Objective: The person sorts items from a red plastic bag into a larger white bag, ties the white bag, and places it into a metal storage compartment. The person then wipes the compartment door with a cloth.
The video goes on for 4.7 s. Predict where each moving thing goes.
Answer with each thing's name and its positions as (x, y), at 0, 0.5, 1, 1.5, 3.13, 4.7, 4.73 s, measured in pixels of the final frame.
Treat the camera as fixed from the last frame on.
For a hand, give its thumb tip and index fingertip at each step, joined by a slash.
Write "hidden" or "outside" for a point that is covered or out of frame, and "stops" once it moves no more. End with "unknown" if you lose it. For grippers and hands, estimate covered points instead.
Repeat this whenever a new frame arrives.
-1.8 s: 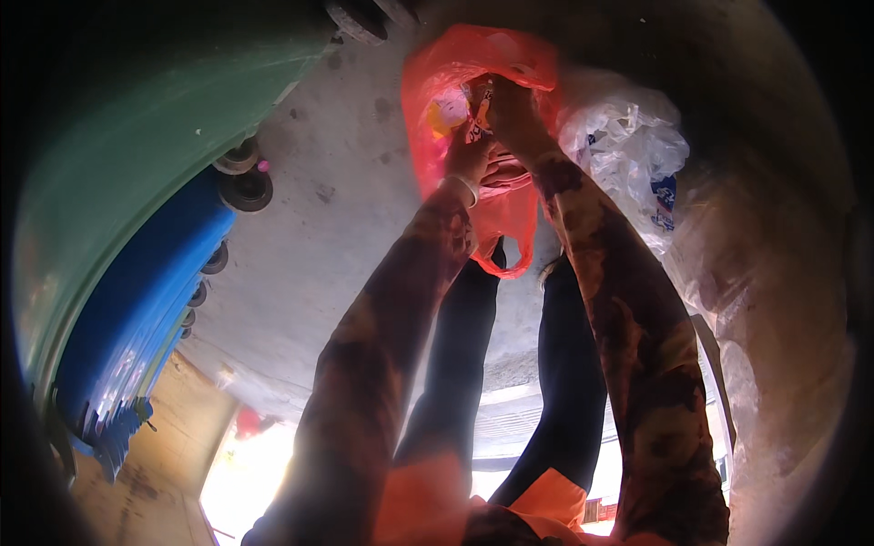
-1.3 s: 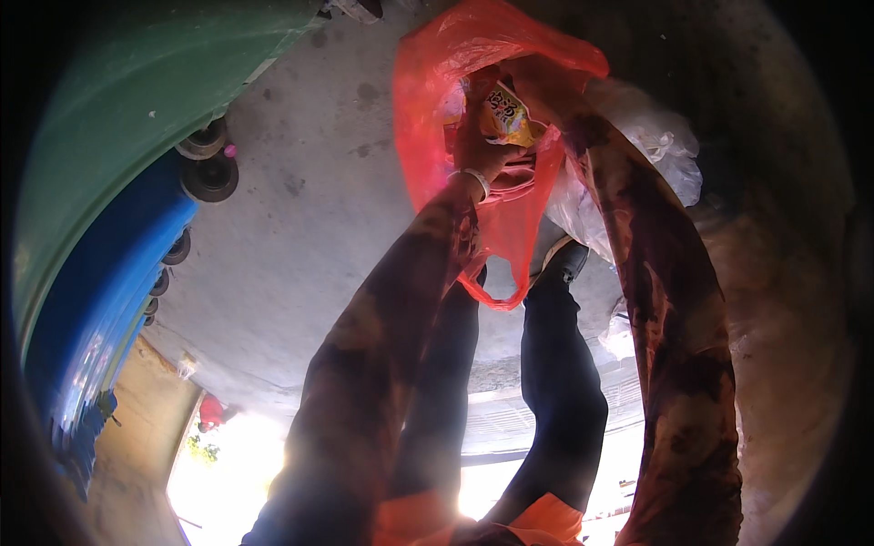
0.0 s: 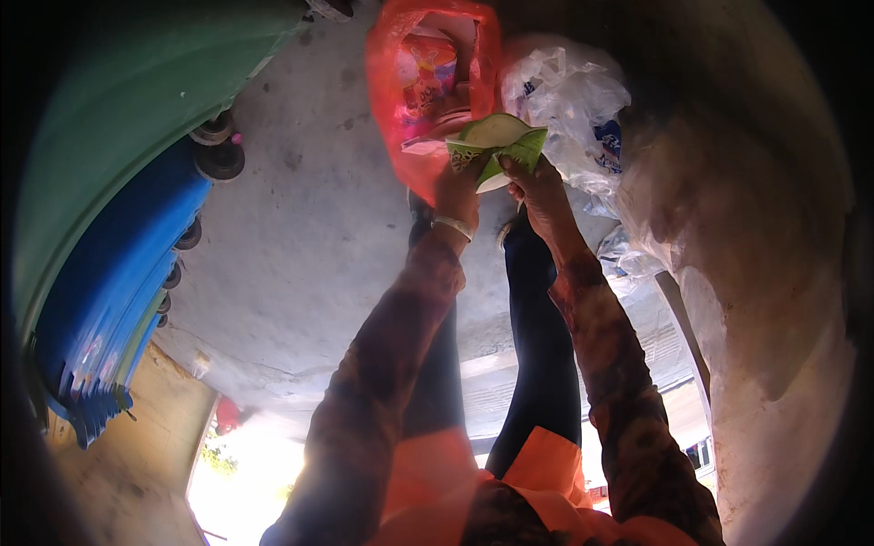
red plastic bag: (432, 85) (432, 85) (432, 85) (427, 74) (398, 89) stops
full white plastic bag: (567, 112) (567, 112) (567, 112) (567, 112) (551, 118) (538, 153) (539, 152)
green paper cup: (494, 147) (459, 146) (443, 128) (451, 75) hidden hidden hidden
left hand: (484, 159)/(478, 145) (449, 146)/(439, 130) (437, 129)/(419, 115) (428, 163)/(406, 116) (547, 120)/(539, 107) (554, 187)/(549, 181) (554, 188)/(549, 180)
right hand: (502, 160)/(505, 154) (486, 149)/(479, 149) (459, 123)/(460, 110) (491, 99)/(499, 77) (569, 163)/(576, 157) (545, 196)/(553, 183) (544, 198)/(553, 184)

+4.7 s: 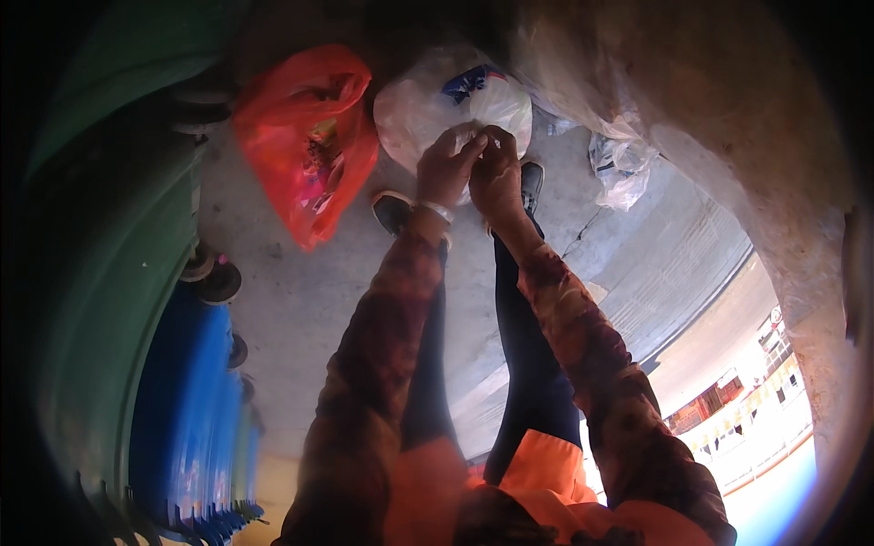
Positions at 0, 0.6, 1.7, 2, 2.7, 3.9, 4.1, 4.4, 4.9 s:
full white plastic bag: (453, 109) (455, 127) (450, 134) (460, 130) (464, 127) (466, 131) (469, 133) stops
left hand: (474, 136)/(471, 131) (457, 149)/(458, 133) (418, 149)/(415, 150) (443, 137)/(436, 133) (419, 138)/(414, 132) (459, 142)/(462, 138) (462, 151)/(465, 147) (474, 157)/(475, 152) (476, 137)/(474, 151)
right hand: (470, 153)/(470, 134) (483, 154)/(477, 139) (500, 164)/(499, 156) (492, 168)/(495, 165) (483, 173)/(481, 167) (486, 148)/(475, 134) (481, 147)/(471, 135) (478, 155)/(472, 149) (480, 151)/(475, 155)

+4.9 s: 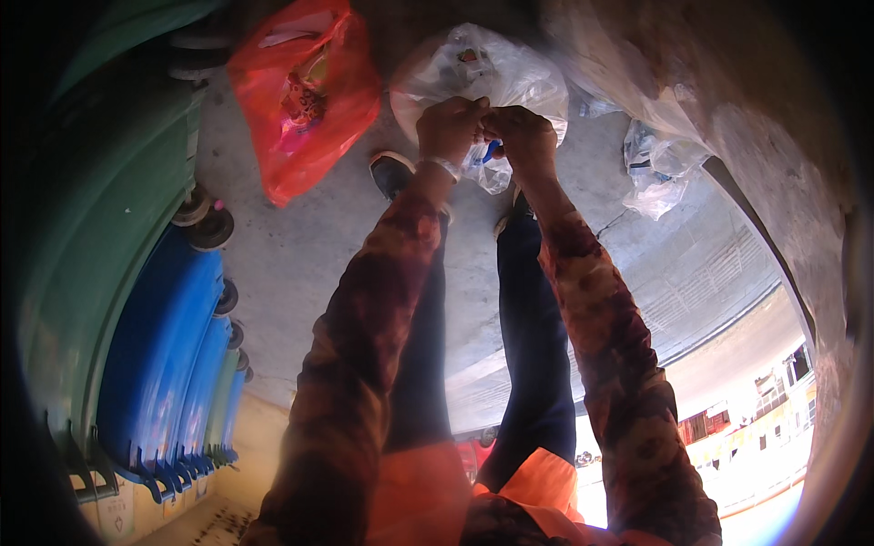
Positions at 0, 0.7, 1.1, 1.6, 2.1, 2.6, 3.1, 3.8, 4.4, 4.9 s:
full white plastic bag: (481, 96) (488, 109) (472, 101) (484, 90) (478, 82) (476, 96) (477, 100) (475, 104) (493, 108) (502, 105)
left hand: (489, 99)/(486, 116) (446, 121)/(432, 121) (465, 129)/(453, 120) (467, 133)/(476, 120) (492, 134)/(502, 126) (482, 120)/(482, 119) (469, 119)/(477, 122) (454, 105)/(457, 115) (478, 100)/(476, 91) (498, 125)/(495, 113)
right hand: (490, 116)/(486, 120) (528, 123)/(533, 125) (524, 119)/(528, 124) (544, 103)/(524, 91) (522, 150)/(499, 121) (490, 127)/(486, 119) (491, 132)/(492, 126) (508, 128)/(511, 131) (489, 158)/(488, 154) (516, 155)/(512, 139)

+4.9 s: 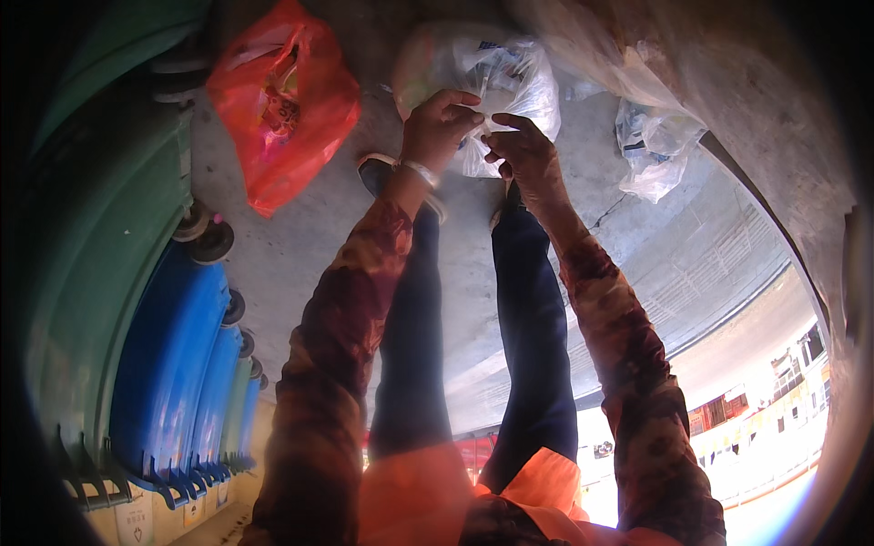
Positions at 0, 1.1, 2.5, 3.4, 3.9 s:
full white plastic bag: (478, 93) (476, 101) (449, 103) (488, 105) (487, 117)
left hand: (476, 114)/(472, 102) (456, 126)/(460, 105) (410, 138)/(417, 120) (524, 149)/(538, 121) (521, 149)/(524, 144)
right hand: (496, 143)/(492, 127) (500, 127)/(510, 120) (523, 134)/(530, 117) (514, 152)/(498, 135) (527, 136)/(524, 131)

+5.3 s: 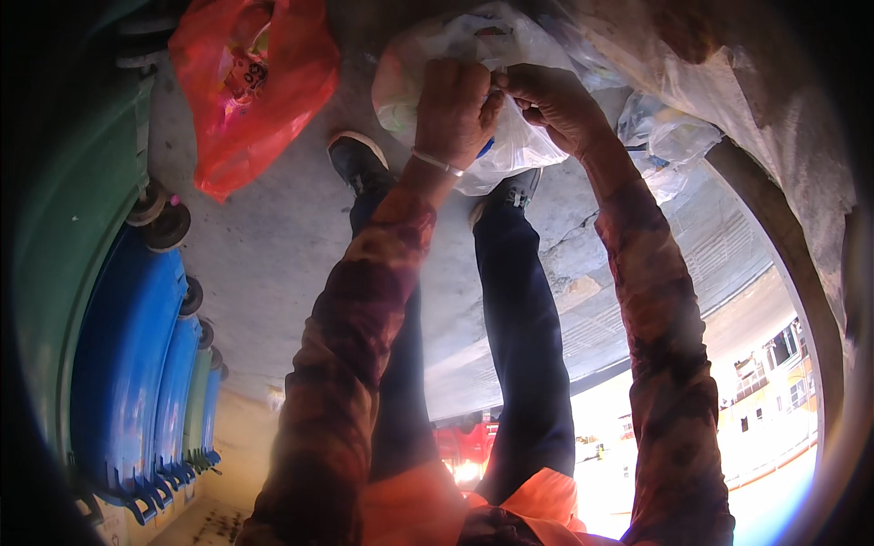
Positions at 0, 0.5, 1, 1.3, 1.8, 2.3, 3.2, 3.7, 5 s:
full white plastic bag: (478, 93) (471, 90) (475, 82) (475, 82) (474, 74) (475, 70) (480, 68) (485, 64) (483, 75)
left hand: (496, 93)/(488, 84) (465, 138)/(456, 134) (479, 105)/(465, 108) (467, 62)/(467, 81) (484, 101)/(482, 76) (484, 96)/(473, 89) (466, 78)/(475, 71) (469, 81)/(491, 66) (443, 101)/(434, 80)
right hand: (505, 78)/(499, 92) (519, 88)/(510, 81) (515, 81)/(509, 90) (509, 82)/(497, 88) (509, 98)/(500, 90) (495, 92)/(485, 81) (488, 81)/(480, 70) (489, 82)/(480, 84) (485, 107)/(488, 92)

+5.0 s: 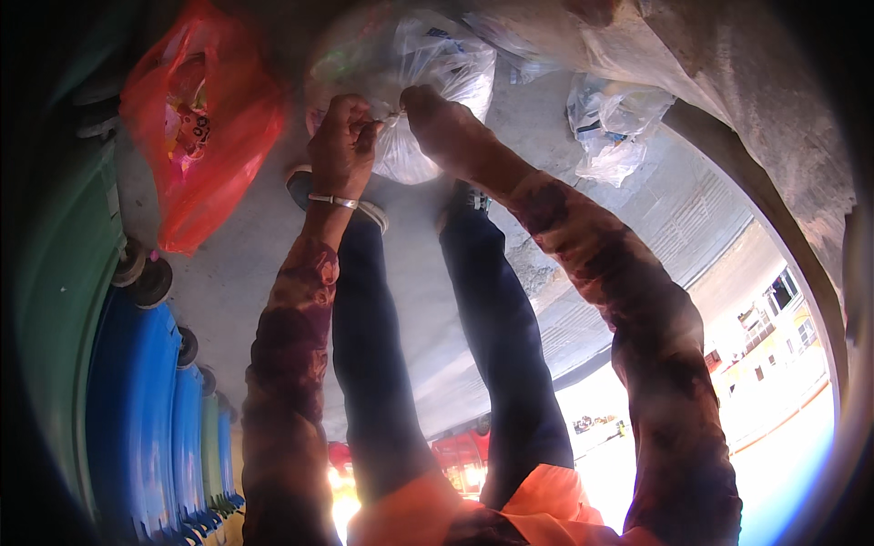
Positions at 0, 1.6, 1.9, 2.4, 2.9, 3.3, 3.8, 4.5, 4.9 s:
full white plastic bag: (404, 90) (404, 130) stops
clear bag with yellow smiley print: (613, 128) (578, 227) (525, 305) (350, 287) (307, 281) (292, 311) (292, 277) (243, 414) outside
small dark blue box: hidden hidden hidden (439, 183) (456, 196) (334, 290) hidden hidden hidden
left hand: (375, 122)/(362, 104) (513, 281)/(514, 265) (494, 387)/(502, 346) (349, 383)/(302, 348) (320, 347)/(264, 317) (333, 353)/(274, 324) (279, 344)/(257, 321) (296, 421)/(269, 424) (296, 521)/(225, 479)
right hand: (417, 119)/(418, 104) (655, 201)/(652, 186) (519, 243)/(526, 227) (456, 201)/(476, 174) (449, 190)/(459, 192) (338, 298)/(345, 272) (445, 248)/(437, 224) (362, 402)/(329, 408) outside

